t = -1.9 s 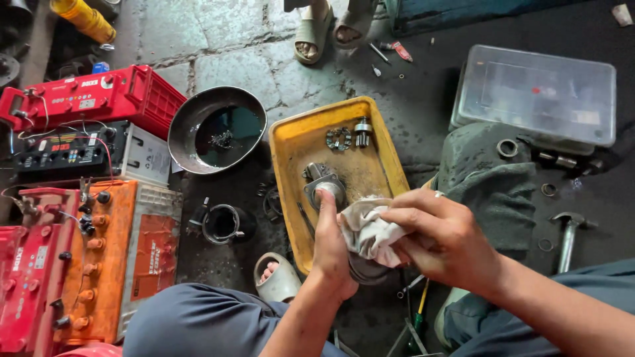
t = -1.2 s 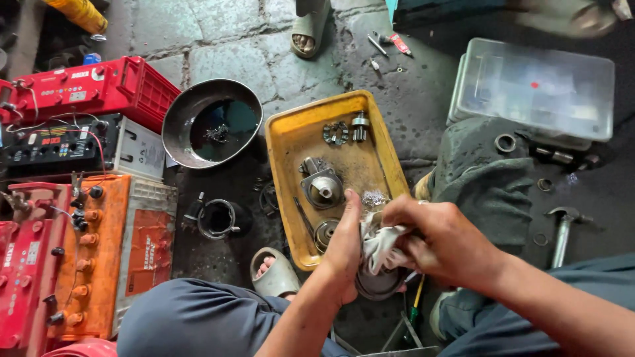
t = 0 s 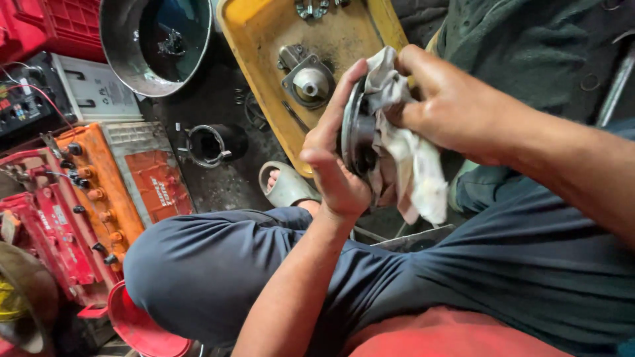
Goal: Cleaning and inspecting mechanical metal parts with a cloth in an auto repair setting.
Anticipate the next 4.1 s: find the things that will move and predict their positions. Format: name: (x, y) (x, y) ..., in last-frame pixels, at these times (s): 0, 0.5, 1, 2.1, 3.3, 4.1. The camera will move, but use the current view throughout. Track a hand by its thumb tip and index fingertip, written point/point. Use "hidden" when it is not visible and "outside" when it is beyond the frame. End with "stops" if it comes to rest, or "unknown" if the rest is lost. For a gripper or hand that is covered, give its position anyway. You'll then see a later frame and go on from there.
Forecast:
stained white cloth rag: (405, 149) (372, 116) (426, 211) (448, 222) (421, 143) (455, 197)
round metal plate with center hub: (360, 129) (367, 161) (352, 124) (375, 140) (361, 149) (335, 153)
left hand: (298, 161)/(361, 74) (299, 93)/(384, 89) (305, 172)/(342, 62) (415, 177)/(383, 24) (284, 197)/(382, 63) (204, 195)/(360, 47)
right hand: (382, 112)/(379, 88) (387, 159)/(373, 144) (380, 149)/(359, 135) (385, 141)/(376, 144) (379, 146)/(403, 134) (390, 158)/(392, 161)

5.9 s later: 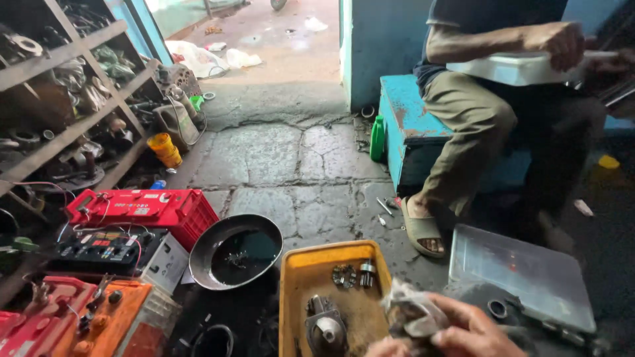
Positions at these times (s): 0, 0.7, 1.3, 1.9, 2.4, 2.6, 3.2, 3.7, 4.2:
stained white cloth rag: (409, 307) (392, 264) (324, 249) (420, 287) (417, 285) (440, 251) (382, 296) (401, 348) (403, 327)
round metal plate with center hub: hidden (384, 325) (350, 296) (390, 332) (386, 337) (364, 320) (340, 306) (337, 298) (332, 295)
right hand: (442, 328)/(423, 294) (447, 270)/(443, 275) (534, 209)/(528, 209) (426, 327)/(399, 268) (416, 312)/(398, 277) (436, 273)/(435, 253) (381, 302)/(393, 283) (389, 329)/(378, 314) (415, 299)/(397, 290)

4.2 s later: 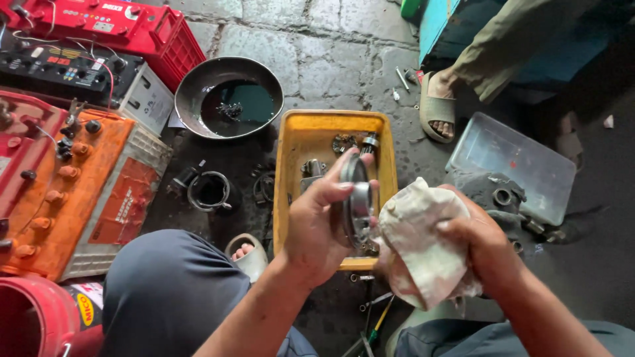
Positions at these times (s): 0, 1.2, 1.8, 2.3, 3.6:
stained white cloth rag: (422, 243) (556, 242) (457, 270) (426, 271) (435, 255)
round metal plate with center hub: (357, 200) (395, 247) (404, 209) (405, 225) (366, 242)
left hand: (337, 179)/(359, 151) (369, 220)/(420, 215) (371, 167)/(413, 158) (389, 188)/(417, 187) (363, 206)/(384, 195)
right hand: (448, 220)/(424, 204) outside/(623, 208) (467, 254)/(456, 231) (401, 274)/(400, 256) (389, 295)/(379, 284)

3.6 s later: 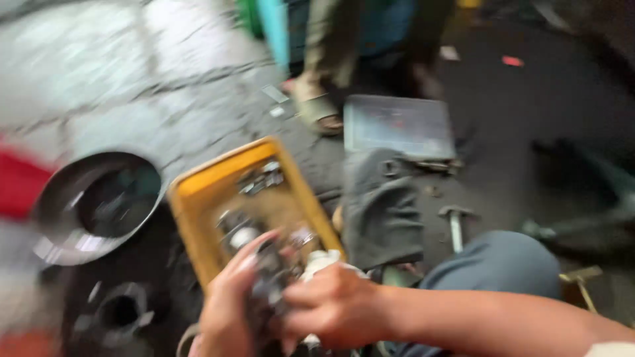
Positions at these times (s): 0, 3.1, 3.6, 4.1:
stained white cloth rag: (325, 270) (327, 194) (390, 188) (451, 182)
round metal plate with center hub: (268, 288) (267, 205) stops
left hand: (246, 258)/(272, 233) (332, 189)/(354, 176) (371, 268)/(363, 270) (298, 258)/(296, 256)
right hand: (300, 330)/(284, 326) (323, 219)/(328, 177) unknown

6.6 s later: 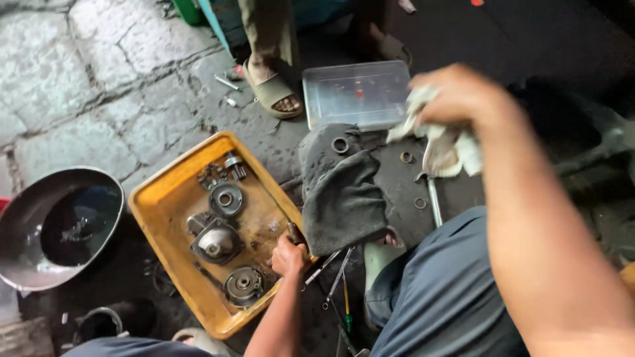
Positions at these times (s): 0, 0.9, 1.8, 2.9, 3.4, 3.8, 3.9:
stained white cloth rag: (439, 134) (329, 132) (201, 286) (234, 277) (245, 305) (278, 152) (272, 126)
metal plunger with forked lever: (295, 236) (215, 219) (147, 330) hidden (145, 308) (157, 289) (151, 284)
left hand: (302, 245)/(288, 240) (207, 207)/(219, 205) (172, 299)/(147, 256) (237, 278)/(208, 237) (182, 296)/(170, 243) (156, 274)/(147, 237) (147, 271)/(137, 236)
right hand: (422, 119)/(413, 83) (314, 145)/(307, 104) (210, 294)/(204, 279) (252, 291)/(240, 274) (238, 282)/(236, 272) (286, 133)/(283, 129) (279, 137)/(272, 119)

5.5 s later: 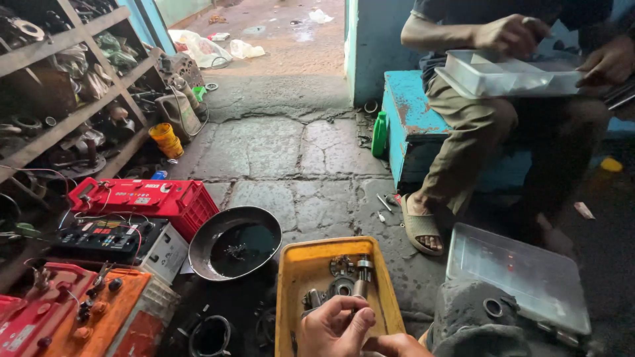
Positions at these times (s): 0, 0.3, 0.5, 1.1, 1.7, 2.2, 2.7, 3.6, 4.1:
stained white cloth rag: hidden hidden hidden hidden (520, 279) (398, 346) (466, 269) (397, 342) (482, 275)
metal plunger with forked lever: (359, 296) (358, 341) (359, 339) (388, 348) (370, 327) (392, 348) (377, 303) (394, 346) (394, 307)
left hand: (369, 311)/(367, 310) (362, 303)/(363, 302) (363, 301)/(361, 289) (387, 351)/(397, 338) (350, 280)/(378, 314) (381, 310)/(396, 330) (355, 279)/(380, 304) (397, 333)/(398, 354) (363, 288)/(387, 315)

